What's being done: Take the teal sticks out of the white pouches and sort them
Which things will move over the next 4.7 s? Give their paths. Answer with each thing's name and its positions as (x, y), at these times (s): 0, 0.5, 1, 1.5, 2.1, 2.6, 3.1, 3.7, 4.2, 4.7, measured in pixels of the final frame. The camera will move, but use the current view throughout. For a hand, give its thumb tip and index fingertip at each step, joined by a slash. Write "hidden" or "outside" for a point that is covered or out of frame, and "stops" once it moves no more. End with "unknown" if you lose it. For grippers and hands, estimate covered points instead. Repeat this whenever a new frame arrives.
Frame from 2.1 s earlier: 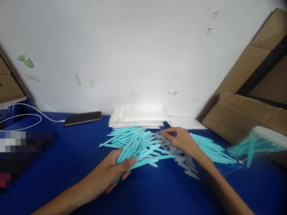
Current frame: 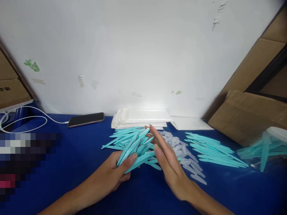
bunch of teal sticks: (135, 153) (141, 161) (130, 153) (120, 147) (126, 156) (146, 174) (150, 163) (247, 155) (238, 170) (240, 168)
left hand: (138, 154)/(133, 166) (143, 173)/(126, 191) unknown
right hand: (155, 148)/(153, 125) (151, 155)/(138, 140) (148, 157)/(149, 130) (146, 177)/(150, 137) (131, 191)/(129, 149) (123, 199)/(124, 174) (145, 152)/(136, 166) (225, 164)/(226, 156) (222, 179)/(211, 159) (220, 164)/(208, 151)

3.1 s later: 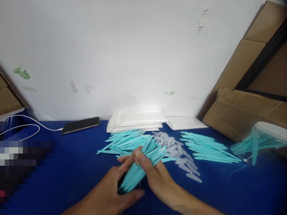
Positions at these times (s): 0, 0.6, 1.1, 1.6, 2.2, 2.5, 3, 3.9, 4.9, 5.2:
bunch of teal sticks: (140, 166) (235, 152) (229, 166) (229, 165) (229, 165) (229, 165) (229, 165) hidden hidden hidden
bunch of capped teal sticks: (128, 145) (128, 145) (128, 145) (128, 145) (128, 145) (128, 145) (137, 148) (145, 148) (142, 151) (140, 152)
left hand: (146, 187)/(143, 168) (142, 174)/(140, 179) unknown
right hand: (137, 156)/(129, 169) (218, 161)/(218, 153) (217, 176)/(206, 157) (213, 161)/(202, 149) (165, 146)/(157, 143) (159, 149)/(153, 145) (154, 157)/(147, 149) (167, 151)/(163, 151) (155, 163)/(150, 142) (154, 162)/(149, 146)

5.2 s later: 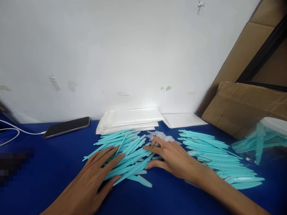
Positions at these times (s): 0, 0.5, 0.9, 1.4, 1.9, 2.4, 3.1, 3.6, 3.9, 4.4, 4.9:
bunch of capped teal sticks: (128, 161) (125, 166) (128, 165) (126, 166) (126, 168) (124, 174) (126, 176) (124, 177) (122, 176) (118, 179) (119, 180)
left hand: (116, 177)/(124, 155) (113, 180)/(124, 157) (119, 187)/(127, 160) (119, 184)/(126, 158) (118, 185)/(128, 165) (118, 192)/(125, 166) (118, 192)/(128, 171) (120, 189)/(126, 164) (113, 184)/(127, 159) (110, 189)/(122, 164) (108, 187)/(124, 165)
right hand: (147, 168)/(143, 149) (144, 168)/(140, 153) (154, 166)/(151, 149) (151, 169)/(144, 146) (148, 169)/(141, 141) (143, 175)/(137, 153) (143, 176)/(133, 153) (143, 173)/(132, 149) (138, 183)/(128, 167) (138, 181)/(128, 162) (141, 189)/(142, 161)

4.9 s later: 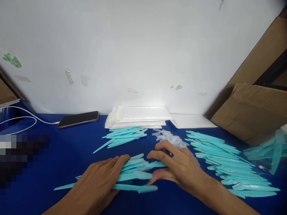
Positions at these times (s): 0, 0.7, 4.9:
left hand: (116, 178)/(131, 159) (113, 179)/(130, 159) (115, 172)/(124, 174)
right hand: (150, 183)/(151, 157) (153, 182)/(140, 174) outside/(133, 166)

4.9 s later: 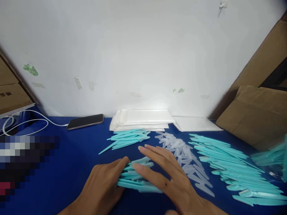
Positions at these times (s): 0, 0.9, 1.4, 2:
bunch of capped teal sticks: (132, 176) (128, 177) (125, 170) (124, 170)
left hand: (120, 174)/(127, 175) (117, 175)/(129, 168) unknown
right hand: outside/(137, 167) (140, 167)/(129, 154) (131, 173)/(126, 157) (130, 176)/(123, 157)

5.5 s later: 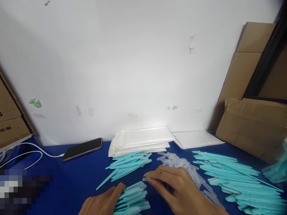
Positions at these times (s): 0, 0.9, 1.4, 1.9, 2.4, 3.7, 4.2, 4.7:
bunch of capped teal sticks: hidden hidden (125, 189) (122, 185) (118, 180) (119, 187) (120, 187) (122, 186)
clear plastic cap: hidden hidden (148, 185) (163, 161) (159, 159) (170, 166) hidden hidden
clear plastic cap: hidden hidden hidden hidden hidden hidden (133, 210) (151, 174)
right hand: (152, 182)/(141, 177) (157, 174)/(157, 181) (154, 185)/(158, 190) (166, 155)/(173, 170) (164, 153)/(164, 171) (167, 154)/(166, 160) (141, 213)/(144, 209) (156, 174)/(156, 183)

